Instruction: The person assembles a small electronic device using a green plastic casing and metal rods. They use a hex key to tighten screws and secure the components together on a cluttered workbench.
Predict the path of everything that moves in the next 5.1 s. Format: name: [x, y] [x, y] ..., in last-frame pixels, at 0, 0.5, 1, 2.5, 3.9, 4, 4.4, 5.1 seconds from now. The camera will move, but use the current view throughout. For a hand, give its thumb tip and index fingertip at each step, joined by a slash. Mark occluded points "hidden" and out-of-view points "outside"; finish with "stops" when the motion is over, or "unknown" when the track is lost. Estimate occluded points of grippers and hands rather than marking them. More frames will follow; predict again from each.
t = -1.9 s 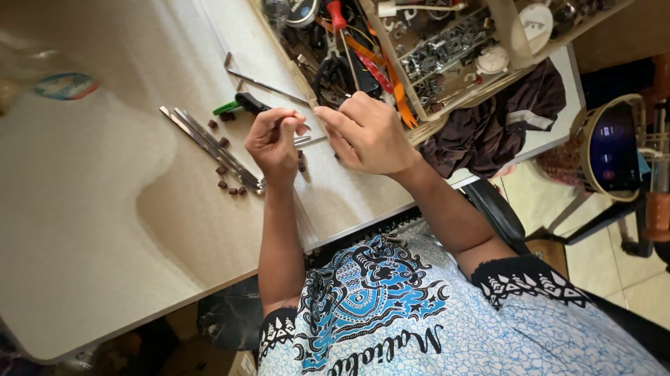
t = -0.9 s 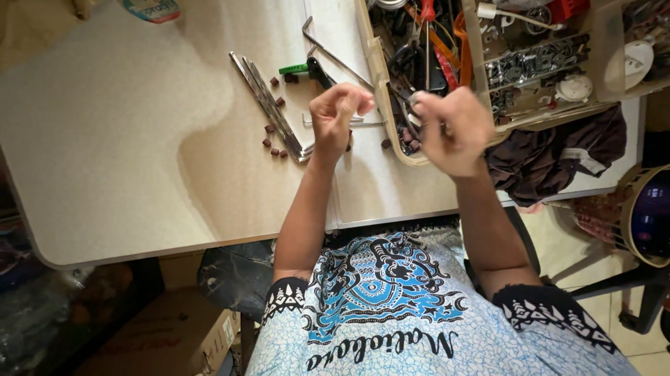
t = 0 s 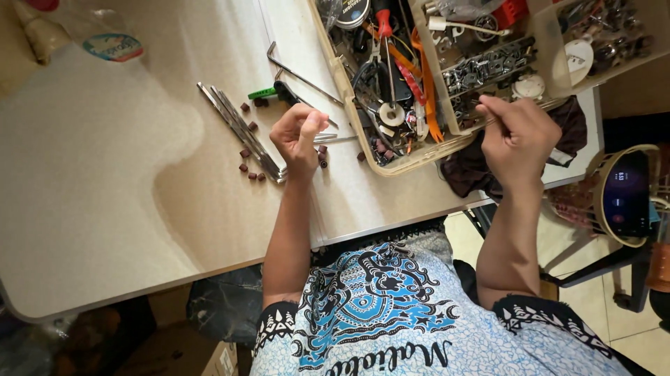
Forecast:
tiny metal screw: hidden hidden hidden [319, 106] [360, 138] [362, 138] [372, 146] [480, 110]
left hand: [312, 114]/[321, 119] [309, 113]/[319, 118] [330, 124]/[331, 116] [317, 112]/[304, 114] [354, 137]/[340, 110] [355, 136]/[341, 111] [364, 149]/[355, 129] [345, 148]/[343, 131]
right hand: [484, 108]/[486, 100] [491, 109]/[495, 102] [480, 121]/[493, 118] [372, 196]/[398, 167] [370, 143]/[363, 132] [377, 143]/[365, 132] [381, 151]/[376, 141] [483, 113]/[490, 108]

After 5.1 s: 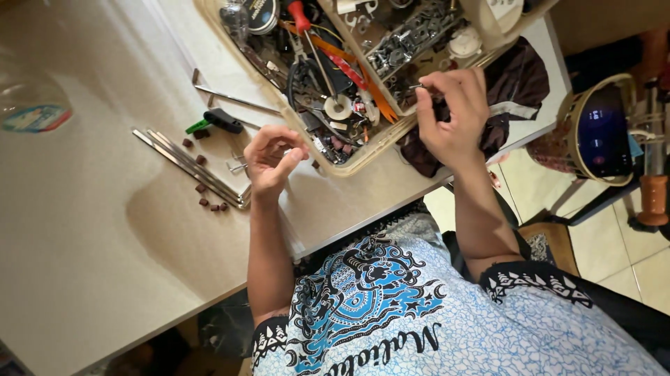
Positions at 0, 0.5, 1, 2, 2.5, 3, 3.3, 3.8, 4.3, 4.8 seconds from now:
green and black hex key holder: [215, 120] [215, 120] [215, 120] [215, 120] [221, 137] [244, 159] [240, 153] [254, 177] [234, 165] [174, 159]
left hand: [299, 151]/[293, 136] [297, 153]/[295, 137] [295, 152]/[295, 136] [235, 143]/[215, 121] [254, 132]/[178, 113] [249, 170]/[195, 103] [237, 175]/[215, 114] [215, 203]/[225, 128] [230, 166]/[229, 115] [164, 160]/[132, 131]
right hand: [422, 88]/[426, 81] [420, 81]/[426, 74] [434, 92]/[443, 79] [314, 185]/[300, 177] [309, 191]/[295, 182] [268, 168]/[267, 162] [267, 150]/[275, 144] [288, 152]/[282, 152] [276, 162]/[266, 156] [266, 181]/[252, 174]

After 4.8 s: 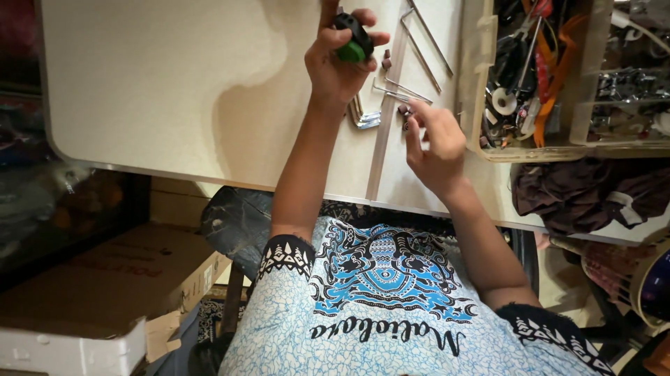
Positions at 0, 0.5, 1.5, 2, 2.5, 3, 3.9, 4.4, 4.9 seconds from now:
green and black hex key holder: [354, 39] [347, 44] [337, 38] [336, 38] [341, 36] [349, 37] [408, 76] [414, 80] [419, 89]
thinnest silver hex key: [408, 91] [408, 91] [408, 91] [408, 91] [401, 83] [425, 77] [482, 63] [471, 73] [464, 68]
left hand: [342, 33]/outside [335, 32]/outside [317, 19]/outside [315, 20]/outside [320, 16]/outside [328, 19]/outside [408, 59]/[437, 50] [416, 70]/[445, 57] [428, 55]/[449, 61]
right hand: [412, 119]/[412, 103] [381, 95]/[384, 83] [418, 102]/[419, 91] [429, 107]/[420, 98] [418, 84]/[415, 72] [405, 78]/[412, 53] [476, 59]/[515, 34] [458, 72]/[512, 54] [448, 76]/[490, 53]

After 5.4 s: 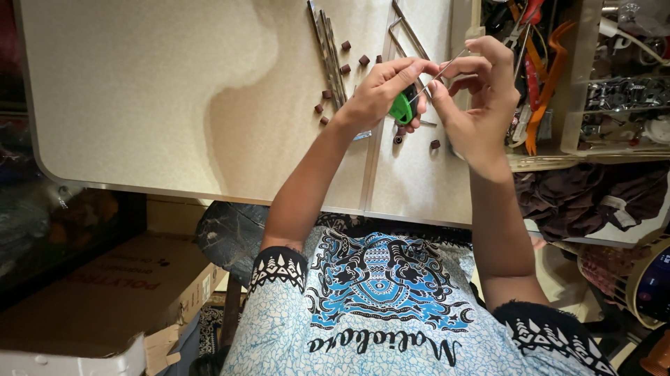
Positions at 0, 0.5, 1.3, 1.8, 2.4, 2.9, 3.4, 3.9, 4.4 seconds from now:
green and black hex key holder: [404, 106] [402, 104] [403, 89] [403, 85] [401, 88] [401, 89] [392, 92] [351, 67] [347, 64]
thinnest silver hex key: [440, 74] [424, 84] [402, 117] [406, 111] [401, 116] [399, 118] [382, 109] [365, 101] [360, 98]
left hand: [417, 64]/[440, 72] [415, 63]/[440, 72] [403, 50]/[436, 44] [392, 51]/[432, 46] [396, 57]/[431, 50] [394, 58]/[430, 51] [387, 60]/[426, 55] [327, 32]/[364, 44] [320, 28]/[356, 38]
right hand: [435, 80]/[467, 49] [431, 82]/[443, 59] [417, 113]/[426, 75] [418, 109]/[417, 75] [417, 108]/[420, 84] [416, 108]/[419, 86] [404, 116]/[412, 87] [430, 86]/[433, 65] [401, 99]/[396, 92]

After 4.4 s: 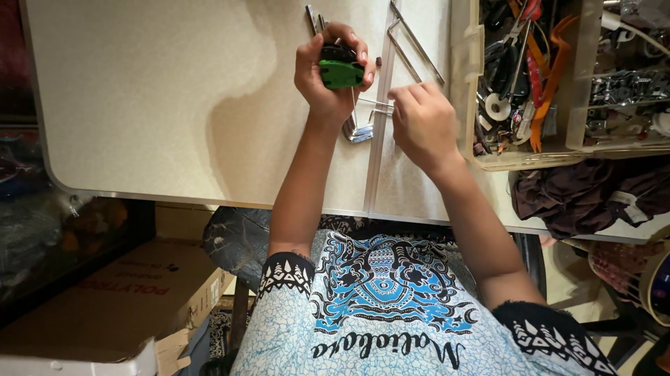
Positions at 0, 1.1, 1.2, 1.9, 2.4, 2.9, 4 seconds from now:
green and black hex key holder: [340, 69] [345, 88] [347, 92] [385, 112] [390, 113] [394, 111] [400, 108]
thinnest silver hex key: [354, 102] hidden hidden [376, 133] [379, 133] [379, 134] [381, 141]
thin silver hex key: [382, 103] [387, 115] [395, 117] [454, 91] [444, 92] [440, 96] [427, 96]
left hand: [311, 35]/[348, 43] [324, 58]/[361, 78] [331, 64]/[362, 88] [387, 88]/[422, 92] [396, 88]/[424, 86] [399, 71]/[424, 80] [394, 54]/[414, 90]
right hand: [396, 101]/[391, 95] [395, 105]/[403, 104] [406, 118]/[412, 114] [443, 94]/[461, 85] [431, 97]/[444, 84] [429, 103]/[438, 93] [429, 97]/[448, 76]

